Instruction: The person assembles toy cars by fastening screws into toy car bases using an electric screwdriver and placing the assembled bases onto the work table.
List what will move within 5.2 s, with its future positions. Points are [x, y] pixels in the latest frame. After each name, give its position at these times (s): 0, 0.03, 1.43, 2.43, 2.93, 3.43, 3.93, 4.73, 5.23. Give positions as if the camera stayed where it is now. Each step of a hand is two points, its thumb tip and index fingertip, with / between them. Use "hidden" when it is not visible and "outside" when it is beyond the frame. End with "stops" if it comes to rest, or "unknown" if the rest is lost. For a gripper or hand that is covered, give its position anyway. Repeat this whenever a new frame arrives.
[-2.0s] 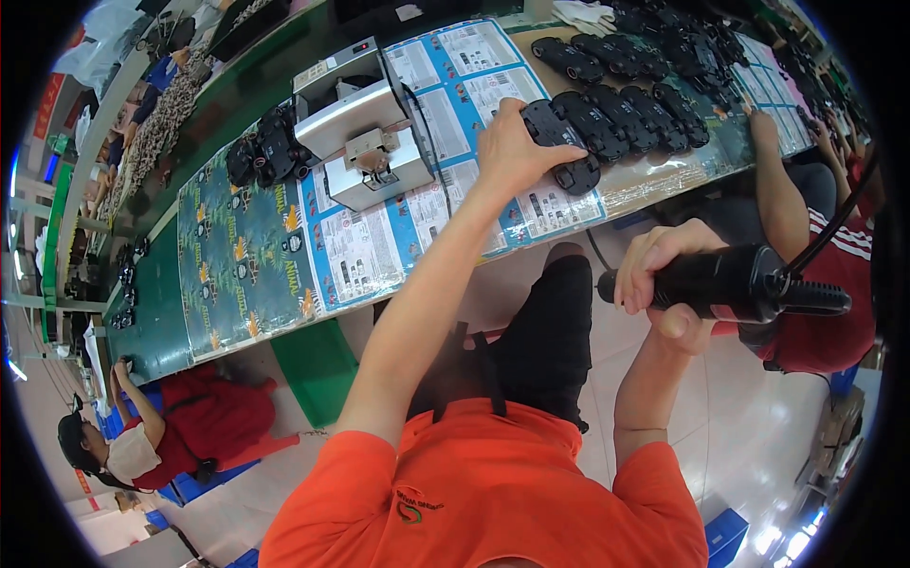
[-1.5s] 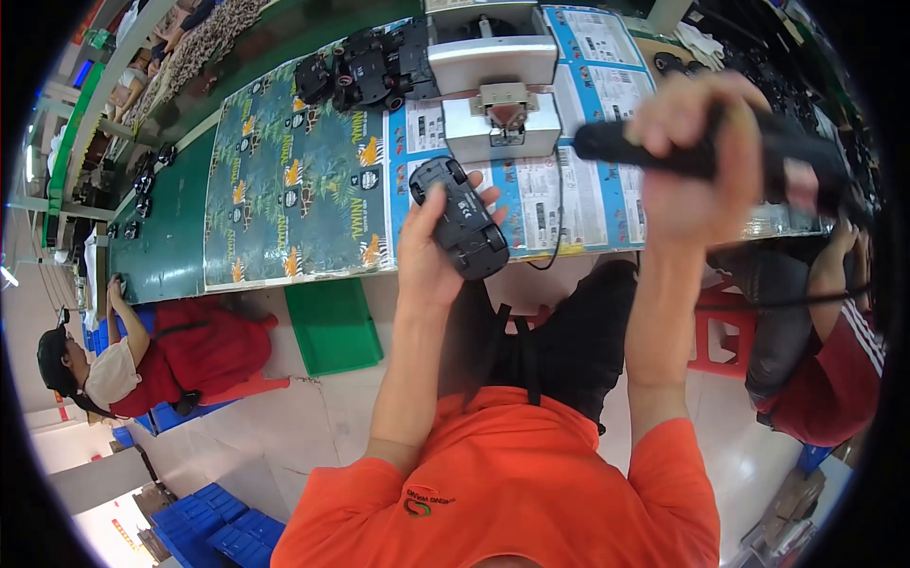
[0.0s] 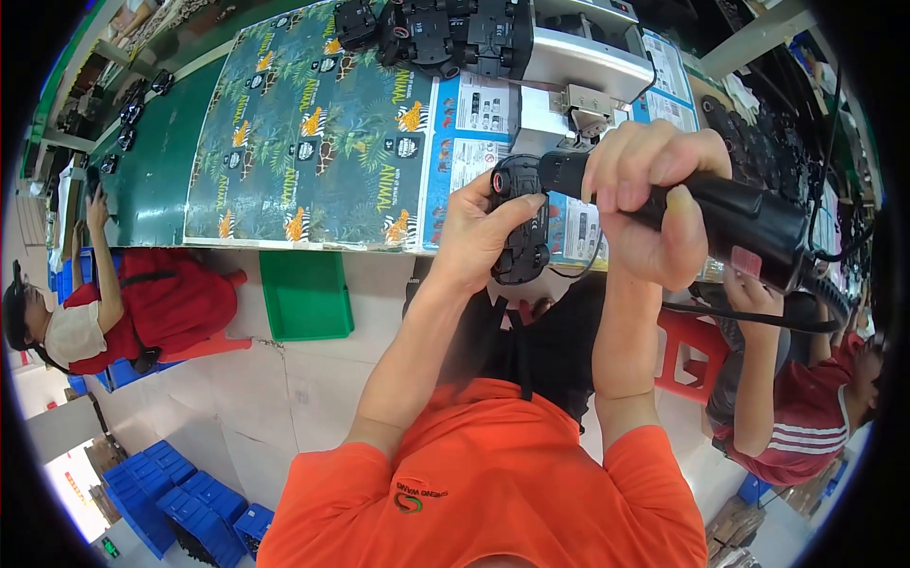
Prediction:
black electric screwdriver: [690, 209] [690, 209] [688, 176] [661, 255] [659, 263] [639, 247] [649, 271] [762, 300] [787, 366]
black toy car: [519, 219] [520, 218] [502, 203] [454, 211] [461, 210] [438, 212] [454, 238] [101, 184] [101, 184]
left hand: [540, 201]/[541, 184] [540, 201]/[542, 185] [495, 192]/[486, 154] [493, 183]/[483, 148] [497, 182]/[488, 149] [500, 178]/[493, 152] [505, 172]/[502, 150] [506, 224]/[520, 195] [696, 206]/[674, 155]
right hand: [695, 202]/[669, 166] [692, 206]/[668, 168] [671, 151]/[661, 138] [722, 262]/[686, 219] [698, 281]/[675, 230] [602, 303]/[611, 245] [626, 322]/[623, 266] [761, 320]/[753, 271] [774, 391]/[785, 339]

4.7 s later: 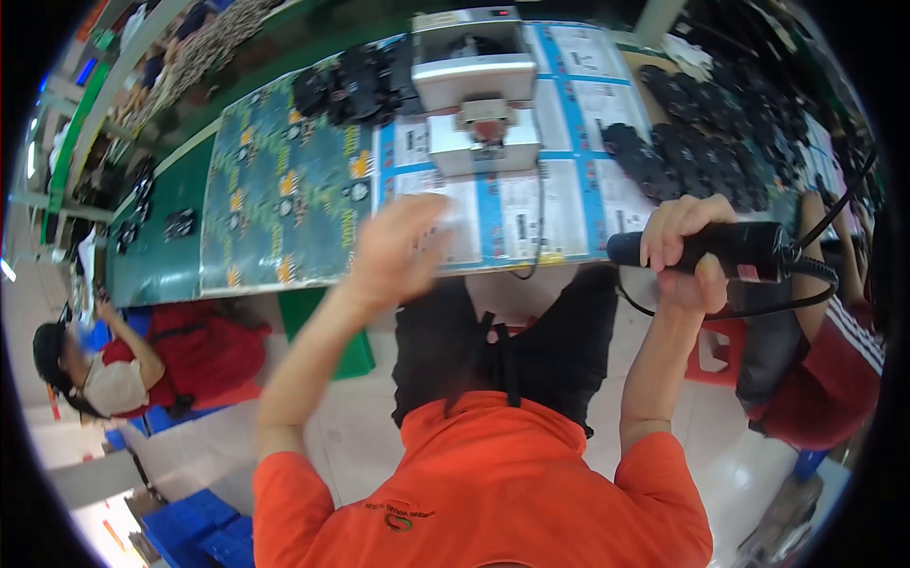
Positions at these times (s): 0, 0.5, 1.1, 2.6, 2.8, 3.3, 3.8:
black electric screwdriver: [707, 250] [765, 320] [583, 96] [488, 173] [494, 178] [528, 70] [535, 212]
black toy car: [640, 160] [649, 170] [421, 222] [436, 228] [440, 230] [409, 211] [405, 211]
left hand: [445, 238]/[446, 209] [652, 181]/[616, 136] [413, 200]/[423, 187] [471, 220]/[471, 199] [476, 224]/[473, 195] [439, 216]/[421, 174] [444, 213]/[424, 173]
right hand: [708, 273]/[691, 221] [753, 354]/[756, 289] [532, 69]/[524, 63] [479, 177]/[467, 148] [495, 181]/[475, 148] [476, 50]/[479, 48] [573, 183]/[522, 169]

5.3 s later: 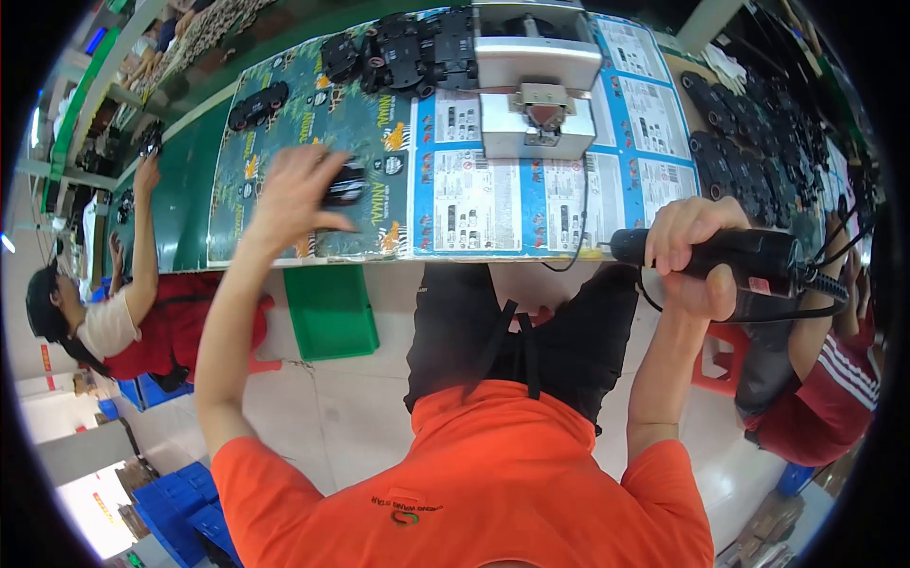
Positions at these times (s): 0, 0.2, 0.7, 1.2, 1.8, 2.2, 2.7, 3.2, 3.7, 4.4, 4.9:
black electric screwdriver: [715, 256] [752, 259] [782, 327] [773, 316] [788, 312] [645, 89] [579, 49] [597, 156] [564, 178] [635, 82] [619, 125]
black toy car: [341, 182] [226, 188] hidden hidden hidden hidden hidden hidden hidden hidden hidden
black toy car: [714, 168] [714, 168] [707, 169] [723, 244] [705, 238] [429, 209] [415, 199] [459, 206] [456, 199] [424, 187] [426, 189]
left hand: [348, 227]/[338, 151] [321, 202]/[308, 157] [701, 171]/[672, 128] [727, 233]/[701, 174] [692, 251]/[677, 221] [458, 214]/[453, 186] [446, 170]/[455, 156] [509, 197]/[500, 164] [511, 202]/[501, 170] [475, 201]/[458, 150] [483, 197]/[466, 152]
right hand: [720, 287]/[698, 231] [743, 279]/[723, 231] [751, 363]/[757, 298] [777, 350]/[768, 292] [820, 352]/[798, 284] [616, 54]/[613, 39] [579, 25]/[559, 37] [680, 154]/[610, 99] [530, 228]/[559, 158] [659, 52]/[617, 47] [646, 84]/[597, 93]

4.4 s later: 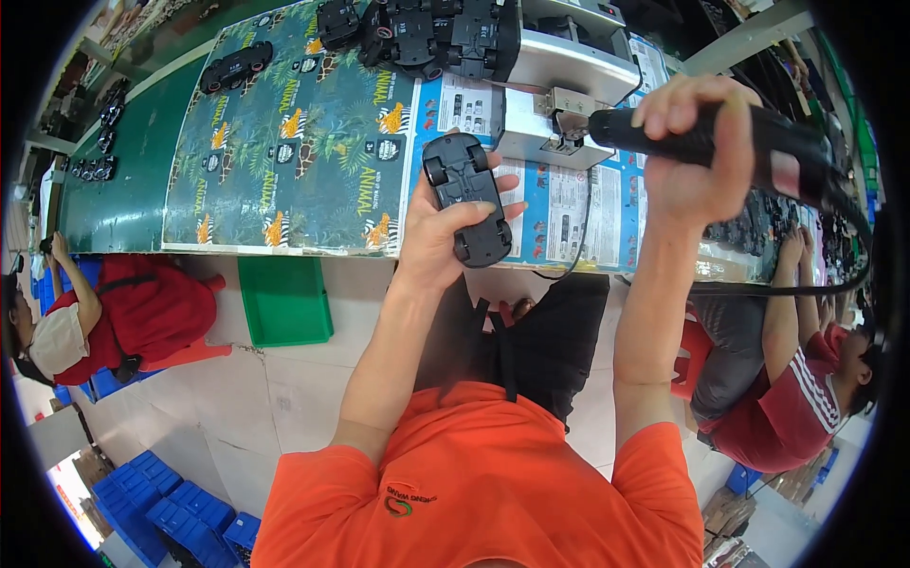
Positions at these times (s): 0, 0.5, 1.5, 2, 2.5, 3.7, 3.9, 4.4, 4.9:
black electric screwdriver: [711, 138] [697, 182] [631, 270] [703, 279] [718, 276] [748, 160] [695, 93] [722, 188] [692, 218]
black toy car: [468, 199] [467, 206] [459, 202] [410, 192] [124, 157] hidden hidden hidden hidden
black toy car: hidden hidden hidden hidden hidden [642, 273] [644, 259] [526, 275] [530, 255]
left hand: [487, 206]/[469, 145] [492, 201]/[476, 147] [486, 190]/[479, 151] [419, 236]/[418, 138] [474, 210]/[492, 187] [484, 192]/[486, 171] [498, 193]/[498, 176] [525, 204]/[520, 180] [530, 207]/[525, 185]
right hand: [743, 120]/[702, 97] [736, 155]/[682, 142] [585, 341]/[595, 266] [707, 307]/[689, 253] [675, 276]/[677, 254] [729, 119]/[720, 100] [622, 36]/[630, 57] [779, 176]/[730, 131] [727, 222]/[684, 159]

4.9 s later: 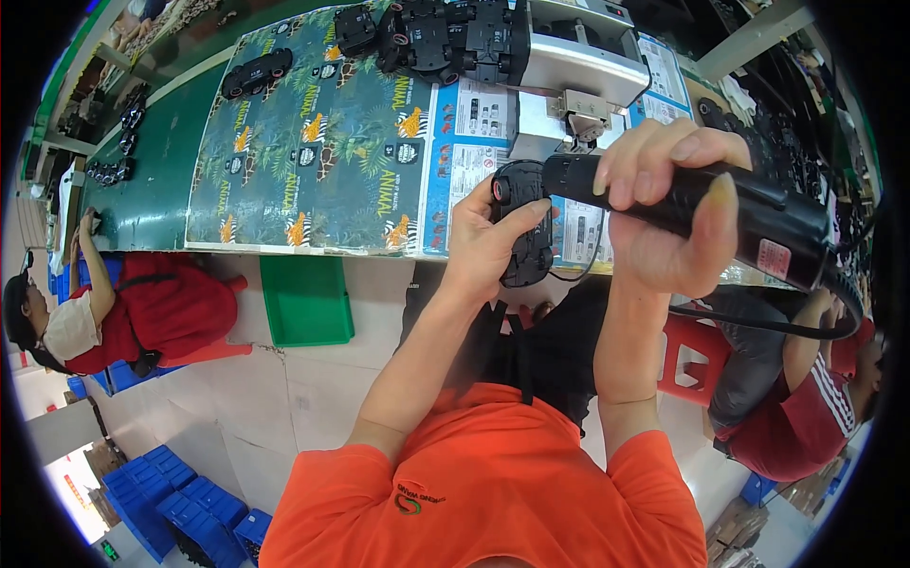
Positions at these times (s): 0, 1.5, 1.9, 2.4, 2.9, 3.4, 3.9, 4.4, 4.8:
black electric screwdriver: [697, 209] [694, 88] [667, 242] [642, 245] [645, 265] [719, 270] [759, 341] [777, 381] [788, 286]
black toy car: [522, 223] [516, 194] [462, 209] [458, 197] [482, 206] [293, 167] [174, 157] hidden hidden
black toy car: hidden hidden hidden [701, 186] [701, 186] [701, 186] [701, 186] [710, 199] [521, 213]
left hand: [546, 207]/[542, 186] [496, 198]/[474, 148] [507, 194]/[483, 148] [505, 193]/[489, 150] [477, 160]/[494, 154] [299, 213]/[301, 128] [668, 227]/[677, 205] [718, 214]/[699, 167] [508, 180]/[525, 165]
right hand: [731, 211]/[688, 152] [693, 71]/[672, 66] [709, 244]/[651, 202] [626, 281]/[598, 224] [636, 297]/[607, 239] [734, 281]/[713, 246] [743, 372]/[736, 313] [746, 403]/[756, 355] [796, 290]/[805, 248]

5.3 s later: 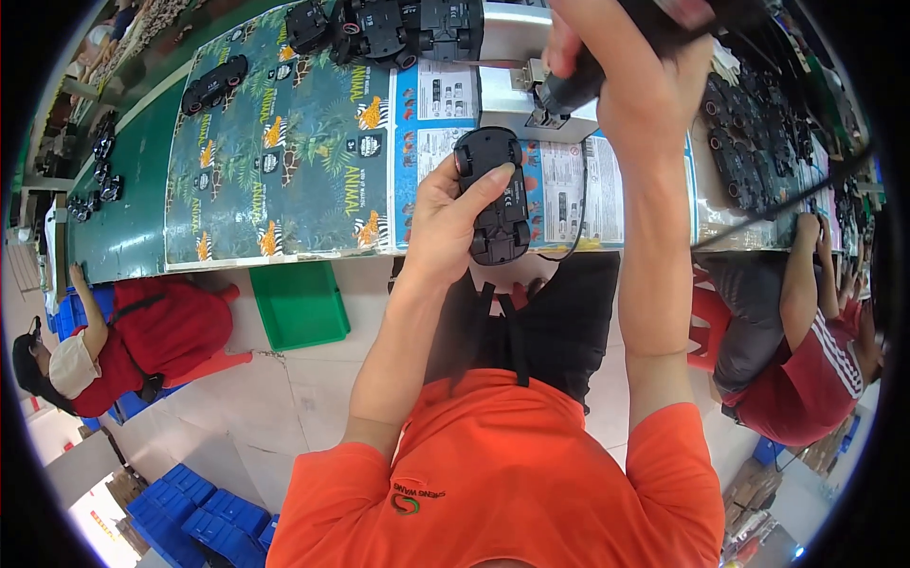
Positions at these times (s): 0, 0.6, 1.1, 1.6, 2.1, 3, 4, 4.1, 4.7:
black electric screwdriver: [633, 35] [692, 154] [667, 188] [693, 193] [660, 62] [620, 258] [717, 226] [718, 228] [748, 302]
black toy car: [492, 196] [501, 205] [500, 213] [487, 210] [463, 199] [439, 208] [311, 199] [289, 196] [133, 239]
left hand: [502, 173]/[506, 153] [525, 184]/[526, 162] [527, 189]/[529, 172] [508, 176]/[511, 162] [473, 187]/[456, 140] [483, 190]/[470, 141] [366, 226]/[373, 126] [334, 224]/[342, 131] [683, 163]/[677, 136]
right hand: outside [756, 142]/[690, 95] [655, 223]/[621, 145] [764, 261]/[690, 146] outside/[607, 18] [604, 346]/[571, 241] [739, 236]/[713, 192] [735, 236]/[710, 194] [684, 321]/[702, 281]

